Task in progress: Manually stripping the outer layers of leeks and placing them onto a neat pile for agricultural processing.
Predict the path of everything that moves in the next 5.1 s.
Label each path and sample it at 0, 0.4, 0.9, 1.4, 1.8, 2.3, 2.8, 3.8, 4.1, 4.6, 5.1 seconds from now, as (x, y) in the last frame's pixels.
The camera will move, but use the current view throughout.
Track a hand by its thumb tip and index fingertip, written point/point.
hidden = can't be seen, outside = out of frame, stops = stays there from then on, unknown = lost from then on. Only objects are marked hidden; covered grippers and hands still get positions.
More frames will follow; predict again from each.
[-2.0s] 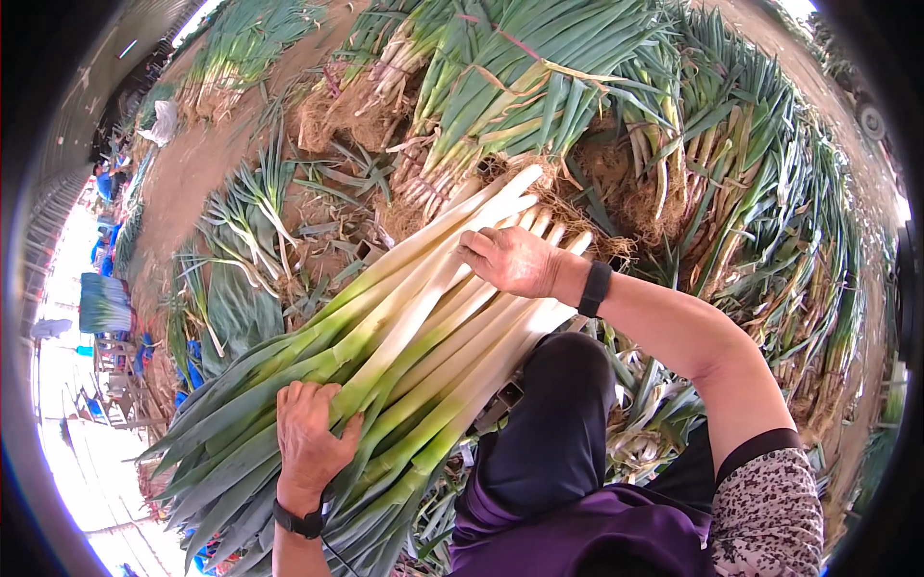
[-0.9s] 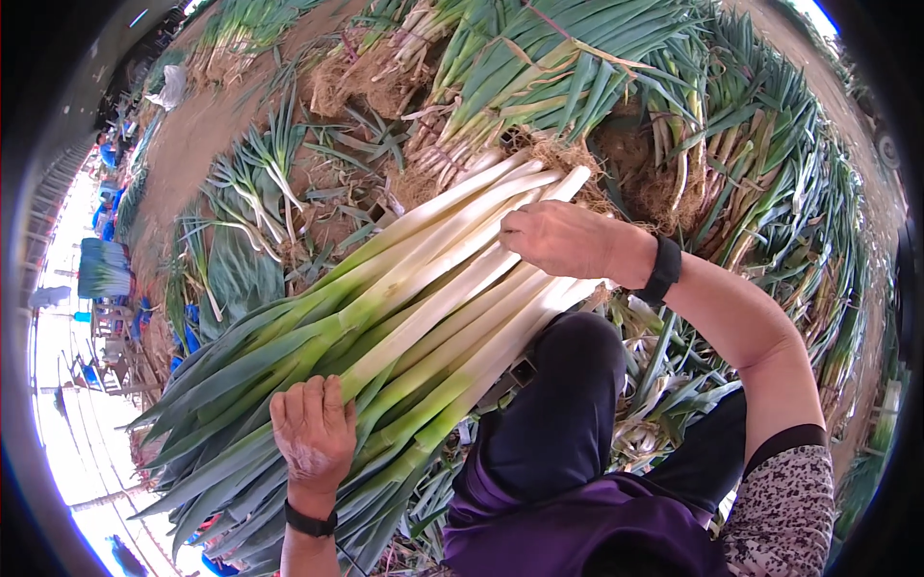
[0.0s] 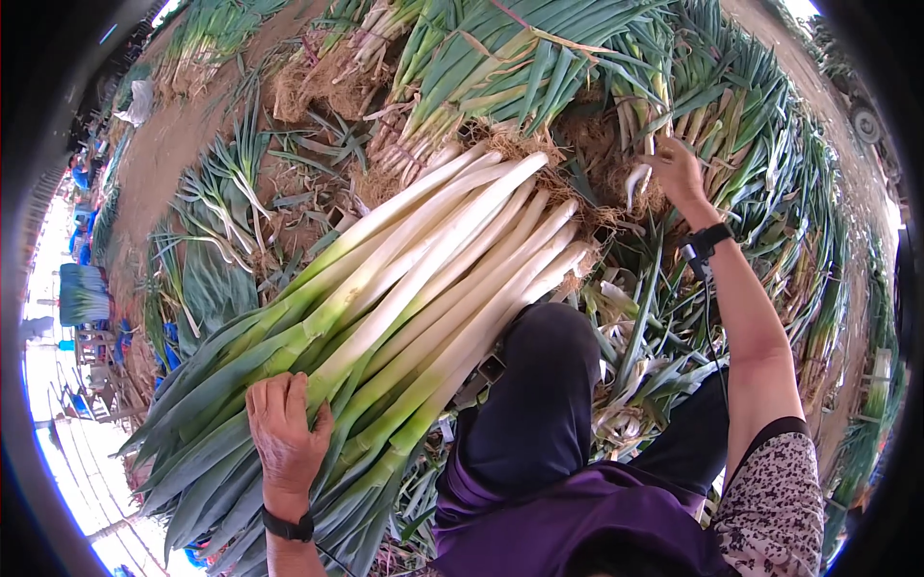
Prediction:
peeled leek with white stalk: (351, 351) (338, 356) (331, 329) (351, 312) hidden hidden hidden hidden hidden hidden hidden
large leek with fanned green leaves: hidden hidden hidden hidden (761, 223) (764, 217) (763, 224) (765, 350) (770, 342) (804, 379) (795, 408)
left hand: (319, 409)/(301, 377) (301, 410)/(290, 381) (323, 360)/(293, 323) (325, 350)/(304, 310) (330, 333)/(310, 298) (693, 393)/(706, 377) (680, 389)/(687, 363) (713, 304)/(710, 313) (725, 298)/(723, 311) (782, 344)/(773, 349) (718, 396)/(713, 397)
right hand: (646, 157)/(655, 139) (527, 187)/(517, 171) (530, 180)/(523, 169) (572, 288)/(567, 268) (598, 364)/(600, 351) (692, 275)/(688, 279) (683, 290)/(684, 290) (722, 347)/(697, 366) (720, 337)/(713, 334) (778, 376)/(752, 382) (801, 364)/(791, 363)

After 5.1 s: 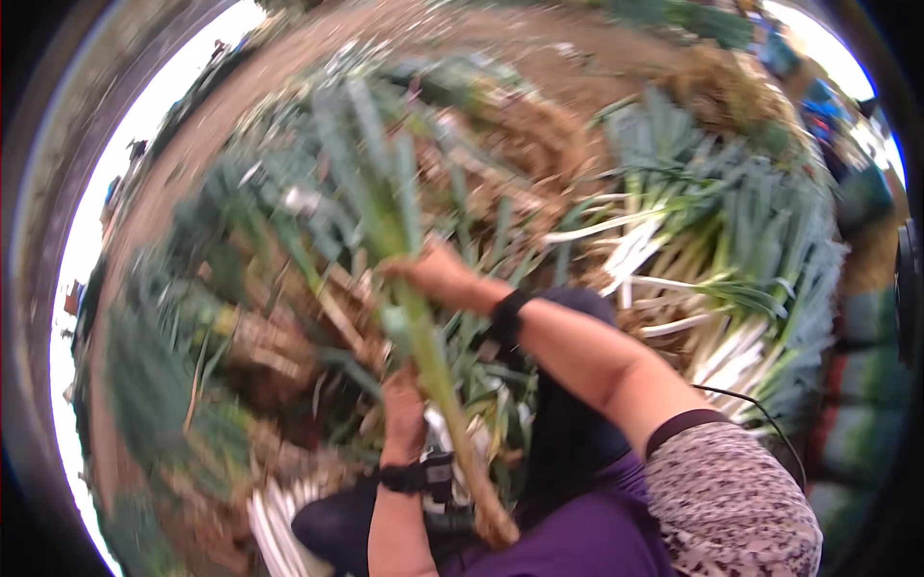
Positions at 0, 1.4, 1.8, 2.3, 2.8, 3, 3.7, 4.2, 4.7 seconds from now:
large leek with fanned green leaves: (410, 300) (404, 307) (390, 337) (393, 328) (404, 325) (404, 314) (393, 332) (415, 297) (434, 293)
left hand: (417, 393)/(427, 388) (432, 406)/(428, 409) (413, 368)/(409, 368) (396, 376)/(418, 370) (452, 460)/(452, 467) (421, 418)/(404, 411) (415, 390)/(406, 388) (452, 458)/(448, 457) (466, 418)/(456, 407)
right hand: (374, 277)/(387, 279) (370, 284)/(374, 289) (354, 297)/(356, 299) (364, 277)/(351, 311) (356, 280)/(362, 286) (376, 294)/(375, 275) (367, 315)/(383, 286) (377, 259)/(388, 237) (412, 215)/(410, 225)

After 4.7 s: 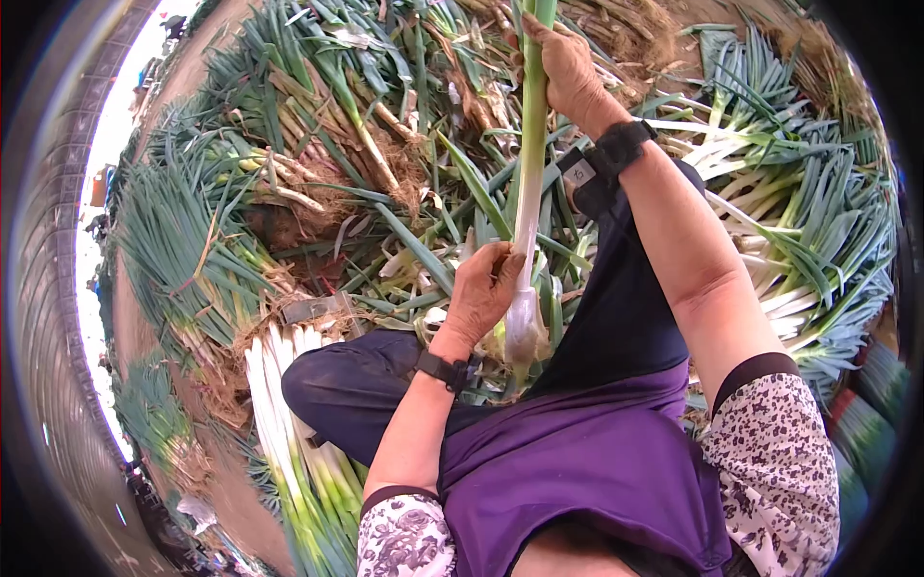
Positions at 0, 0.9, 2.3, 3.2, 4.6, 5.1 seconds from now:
large leek with fanned green leaves: (536, 87) (549, 119) (638, 80) (573, 77) (582, 119) (578, 99)
left hand: (519, 261)/(510, 246) (530, 304)/(511, 308) (501, 412)/(486, 429) (494, 263)/(497, 269) (533, 234)/(524, 242) (507, 246)/(491, 232)
right hand: (521, 19)/(515, 30) (549, 70)/(557, 56) (582, 43)/(583, 48) (557, 7)/(545, 12) (588, 37)/(599, 46) (616, 33)/(625, 46)

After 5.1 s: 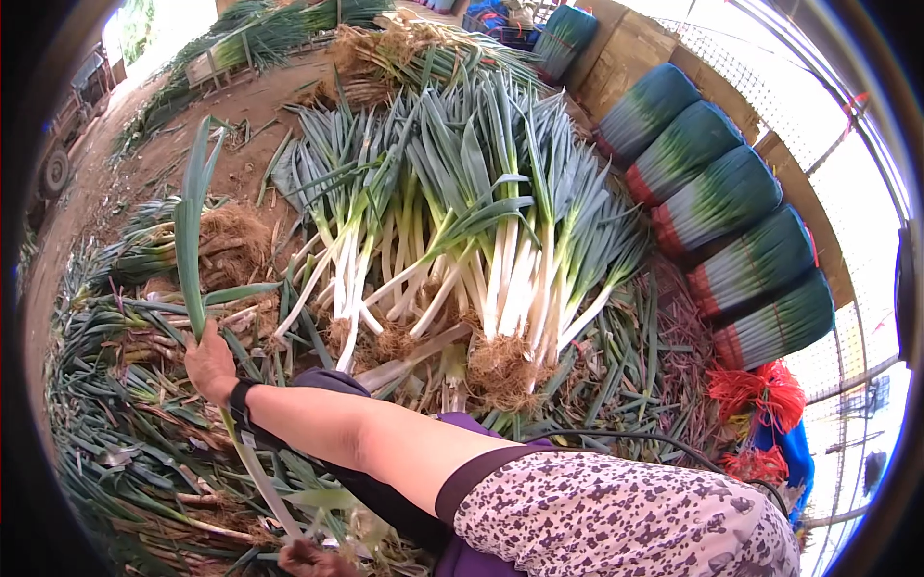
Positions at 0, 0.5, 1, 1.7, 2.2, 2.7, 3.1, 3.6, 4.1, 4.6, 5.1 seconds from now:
large leek with fanned green leaves: (225, 407) (243, 331) (227, 399) (233, 382) (273, 319) (258, 398) (218, 410) (231, 434) (241, 378) (247, 372) (225, 415)
left hand: (312, 534)/(299, 535) (333, 572)/(316, 575) (352, 534)/(345, 540) (349, 544)/(336, 521) (353, 564)/(321, 564) outside (332, 573)/(333, 576) (318, 570)/(326, 572) outside outside outside
right hand: (188, 335)/(202, 329) (204, 323)/(208, 318) (192, 326)/(197, 331) (199, 308)/(205, 307) (237, 266)/(242, 263) (209, 335)/(226, 327) (189, 326)/(195, 325) (185, 363)/(200, 355) (194, 351)/(205, 346) (206, 355)/(209, 352) (188, 314)/(203, 312)

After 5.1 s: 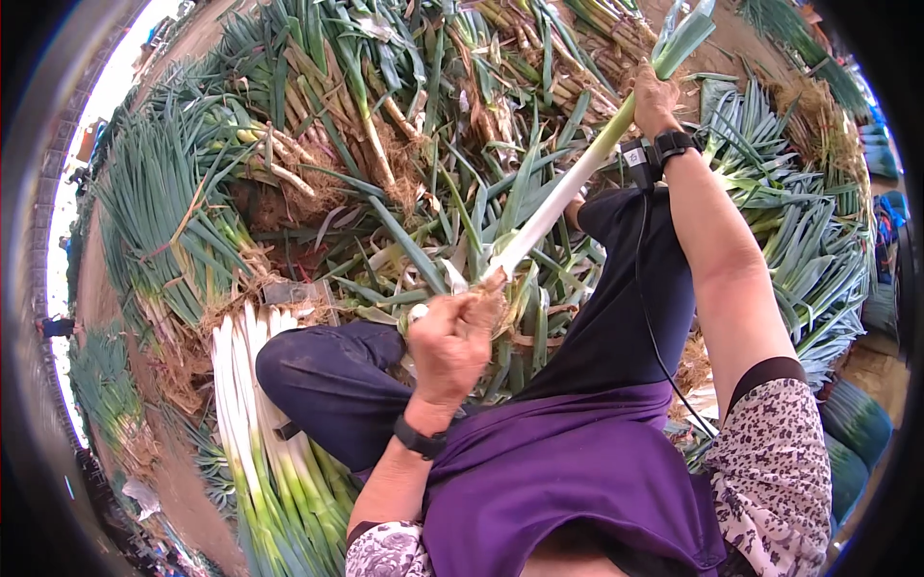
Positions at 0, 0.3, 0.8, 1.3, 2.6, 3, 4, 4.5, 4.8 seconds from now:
large leek with fanned green leaves: (618, 127) (633, 121) (635, 125) (660, 121) (650, 105) (387, 162) (194, 397) (229, 482) (233, 489)
left hand: (489, 307)/(472, 290) (511, 265)/(479, 262) (499, 270)/(497, 273) (469, 350)/(448, 369) (491, 360)/(485, 347) (389, 138)/(372, 123) (161, 447)/(135, 399) (204, 529)/(175, 492) (216, 545)/(182, 509)
right hand: (646, 61)/(646, 75) (654, 66)/(659, 81) (660, 68)/(668, 80) (678, 61)/(662, 68) (655, 49)/(646, 56) (430, 181)/(415, 131) (398, 270)/(390, 255) (373, 349)/(362, 340) (345, 342)/(344, 336)

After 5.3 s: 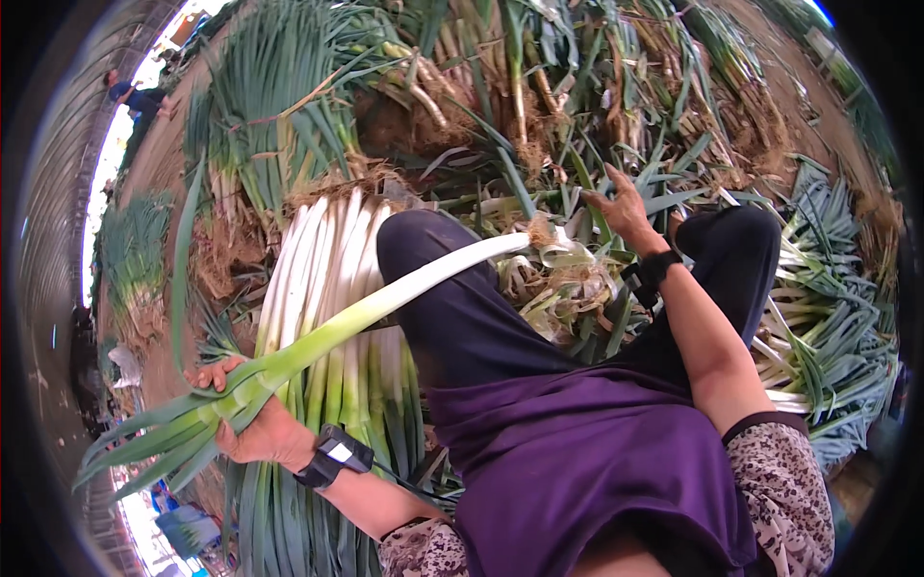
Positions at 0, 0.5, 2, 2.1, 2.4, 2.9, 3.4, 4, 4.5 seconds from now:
large leek with fanned green leaves: (303, 352) (207, 377) (293, 373) (293, 372) (282, 368) (288, 364) hidden hidden hidden
left hand: (226, 419)/(192, 363) (148, 508)/(127, 409) (317, 383)/(289, 376) (315, 382)/(286, 372) (304, 376)/(274, 361) (296, 373)/(277, 356) (298, 364)/(266, 352) (445, 181)/(420, 163) (531, 155)/(528, 153)
right hand: (601, 199)/(617, 169) (483, 240)/(463, 221) (358, 197)/(333, 200) (358, 198)/(333, 201) (357, 203)/(332, 205) (350, 204)/(334, 206) (489, 214)/(495, 212) (563, 138)/(576, 130) (570, 174)/(571, 182)

